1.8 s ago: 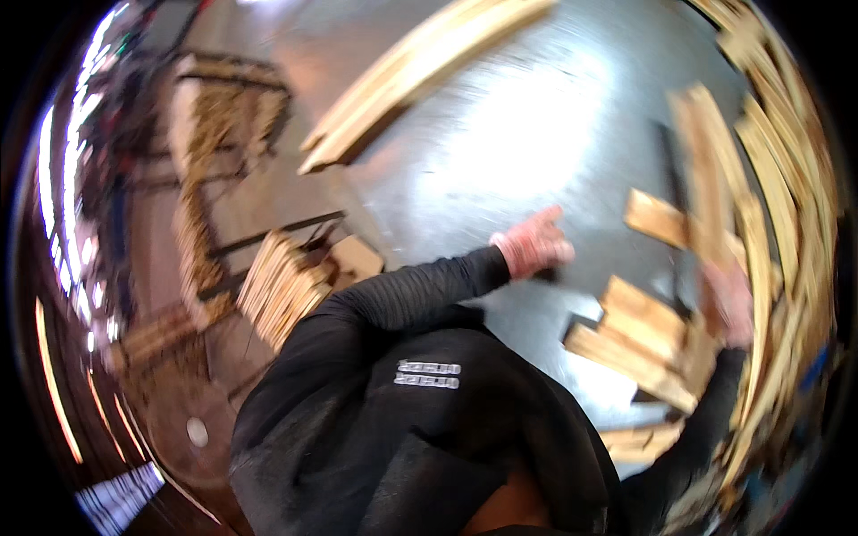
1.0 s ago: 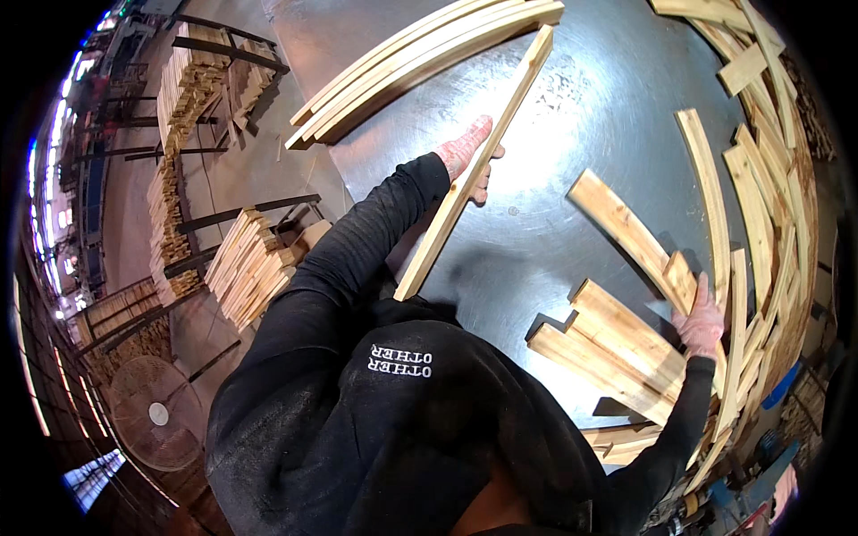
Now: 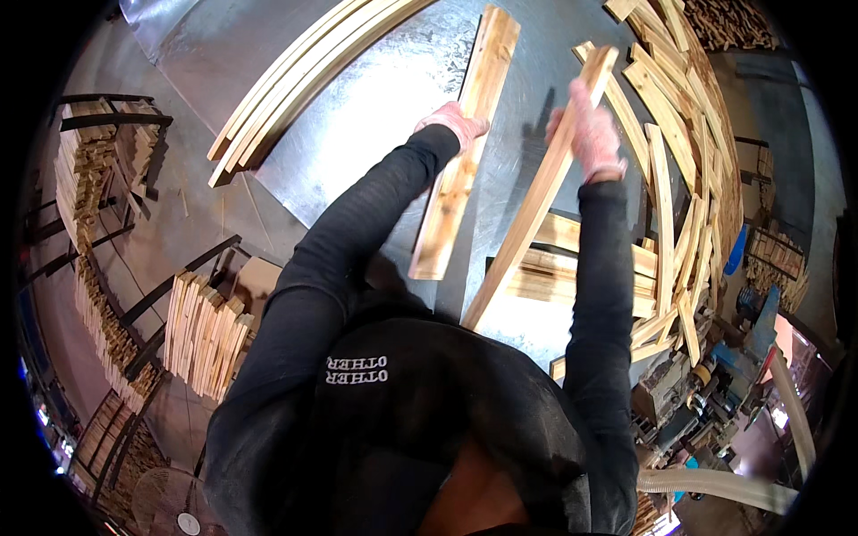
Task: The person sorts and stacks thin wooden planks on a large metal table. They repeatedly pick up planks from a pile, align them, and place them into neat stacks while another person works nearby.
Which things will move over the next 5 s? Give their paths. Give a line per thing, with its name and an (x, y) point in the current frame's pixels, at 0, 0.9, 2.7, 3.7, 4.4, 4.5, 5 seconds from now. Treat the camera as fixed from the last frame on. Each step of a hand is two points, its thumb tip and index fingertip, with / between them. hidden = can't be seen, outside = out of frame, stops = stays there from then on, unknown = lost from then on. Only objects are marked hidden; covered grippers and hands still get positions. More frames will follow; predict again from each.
knotty reddish wooden plank: (466, 141) (460, 135) (577, 115) stops
pale wooden plank: (543, 181) (490, 116) (533, 114) stops
long yellowish wooden plank: hidden hidden (532, 141) (556, 177) (452, 91) (472, 86) (484, 111)
knotty yellowish wooden plank: hidden hidden (538, 134) (582, 178) (563, 145) (535, 149) (485, 103)
left hand: (490, 123)/(454, 111) (459, 124)/(449, 137) (509, 61)/(515, 21) (510, 242)/(528, 180) (436, 102)/(423, 88) (454, 117)/(447, 113) (458, 137)/(447, 117)
right hand: (575, 82)/(559, 110) (439, 155)/(476, 142) (491, 216)/(562, 151) (557, 293)/(523, 219) (493, 243)/(538, 203) (456, 236)/(505, 201) (633, 180)/(656, 147)

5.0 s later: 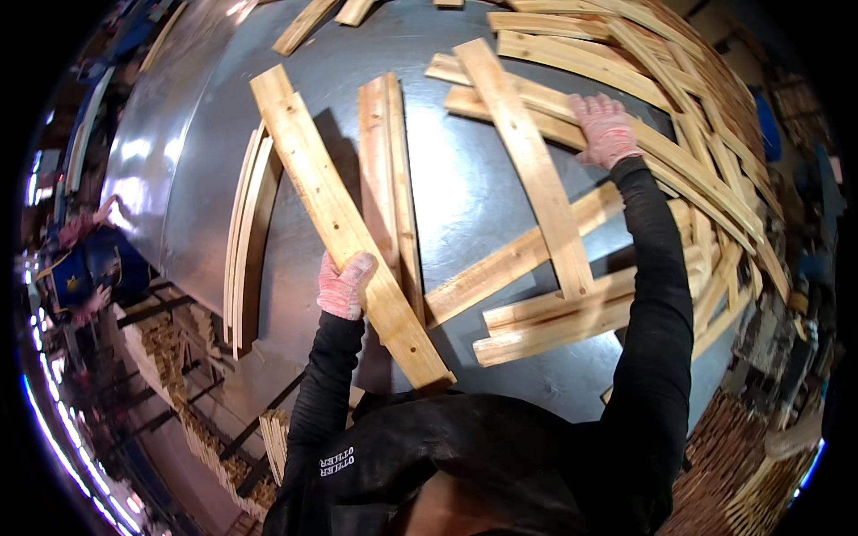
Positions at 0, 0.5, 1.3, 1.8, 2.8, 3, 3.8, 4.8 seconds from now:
knotty reddish wooden plank: (379, 181) (379, 181) (379, 181) (379, 181) (314, 249) (332, 237) (291, 232) (204, 201)
pale wooden plank: (404, 181) (404, 181) (404, 181) (404, 181) (404, 181) (373, 222) (323, 229) (239, 226)
long yellowish wooden plank: (346, 234) (311, 264) (321, 251) (347, 188) (229, 249) (229, 249) hidden hidden
knotty yellowish wooden plank: (342, 228) (305, 259) (308, 241) (346, 188) (227, 249) (227, 249) hidden hidden
smooth light wooden plank: (528, 161) (510, 157) (408, 245) (408, 245) (405, 237) (435, 212) (346, 228) (272, 240)
long pale wooden plank: (556, 130) (556, 130) (560, 128) (376, 192) (237, 247) (237, 247) hidden hidden
pale knotty wooden plank: hidden (519, 95) (519, 95) (519, 95) (519, 95) (519, 95) (519, 95) (287, 105)
wide pale wooden plank: hidden hidden hidden (492, 167) (492, 167) (492, 167) (334, 91) outside
left hand: (361, 256)/(350, 241) (316, 260)/(313, 249) (336, 281)/(316, 264) (347, 264)/(347, 246) (375, 286)/(337, 254) (392, 286)/(353, 258) (375, 289)/(324, 269) (296, 272)/(277, 262)
right hand: (587, 152)/(582, 99) (490, 137)/(498, 86) (465, 156)/(470, 112) (322, 358)/(284, 347) (399, 266)/(417, 246) (426, 234)/(443, 220) (352, 176)/(374, 128) (313, 101)/(308, 67)

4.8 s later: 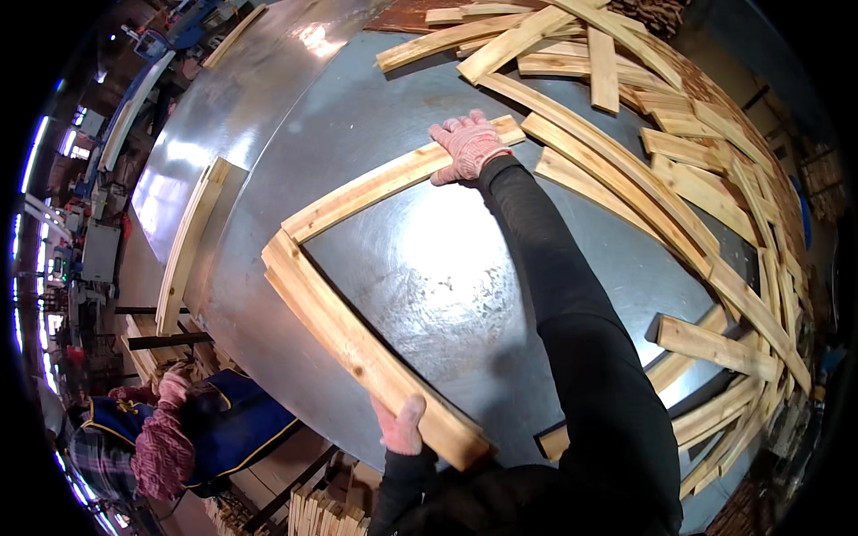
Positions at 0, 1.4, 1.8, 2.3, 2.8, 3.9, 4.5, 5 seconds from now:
knotty reddish wooden plank: (362, 348) (439, 409) (474, 410) (468, 436) (375, 421) (380, 372) (399, 401) (401, 431)
pale wooden plank: (362, 348) (449, 409) (485, 408) (470, 433) (381, 416) (390, 373) (406, 403) (408, 430)
smooth light wooden plank: (369, 342) (458, 403) (493, 399) (475, 428) (388, 404) (398, 371) (416, 397) (419, 431)
pale knotty wooden plank: (402, 174) (563, 372) (507, 405) (485, 432) (396, 402) (411, 373) (434, 397) (430, 433)
narrow pale wooden plank: hidden hidden hidden hidden hidden (705, 344) (659, 337) (640, 420)
tan wooden plank: hidden hidden hidden hidden hidden hidden (758, 287) (708, 239)
left hand: (415, 397)/(378, 374) (476, 434)/(403, 409) (516, 457)/(447, 431) (457, 452)/(457, 415) (399, 443)/(394, 437) (403, 449)/(350, 421) (460, 454)/(417, 424) (589, 477)/(592, 458)
right hand: (442, 182)/(439, 134) (547, 443)/(557, 406) (492, 487)/(517, 449) (508, 468)/(504, 438) (447, 488)/(450, 445) (512, 449)/(512, 414) (625, 314)/(628, 307) (719, 311)/(738, 281)

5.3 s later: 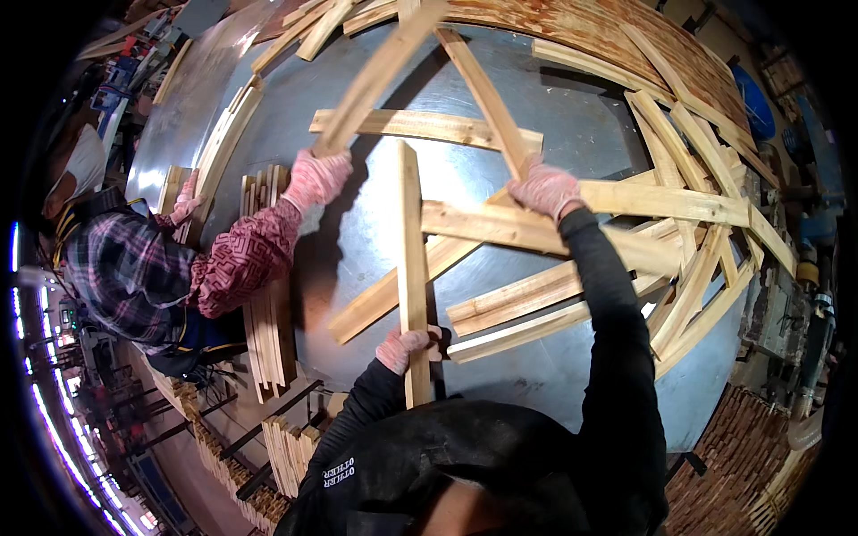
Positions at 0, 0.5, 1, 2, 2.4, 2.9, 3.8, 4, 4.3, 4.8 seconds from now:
narrow pale wooden plank: (413, 268) (383, 273) (389, 281) (370, 304) (331, 309) (420, 287) (389, 272) (381, 266) stops
tan wooden plank: (488, 105) (477, 43) hidden hidden hidden hidden hidden hidden hidden hidden
grainy wooden plank: (543, 232) (543, 232) (484, 273) (501, 311) (452, 239) (450, 283) (395, 270) (388, 266) stops
golden wooden plank: (429, 261) (429, 261) (429, 261) (429, 261) (493, 240) (486, 267) (508, 252) (550, 313) (572, 407) (601, 462)
left hand: (424, 338)/(436, 332) (407, 326)/(414, 323) (410, 329)/(409, 318) (401, 368)/(397, 344) (384, 372)/(368, 338) (437, 344)/(411, 302) (386, 310)/(379, 289) (369, 312)/(351, 286) (464, 418)/(473, 350) (583, 476)/(610, 446)
right hand: (512, 183)/(539, 165) (479, 95)/(531, 75) (505, 331)/(519, 272) (543, 365)/(530, 320) (487, 315)/(507, 248) (454, 284)/(450, 266) (464, 289)/(475, 277) (542, 372)/(549, 341) (590, 449)/(586, 424) (627, 504)/(635, 500)

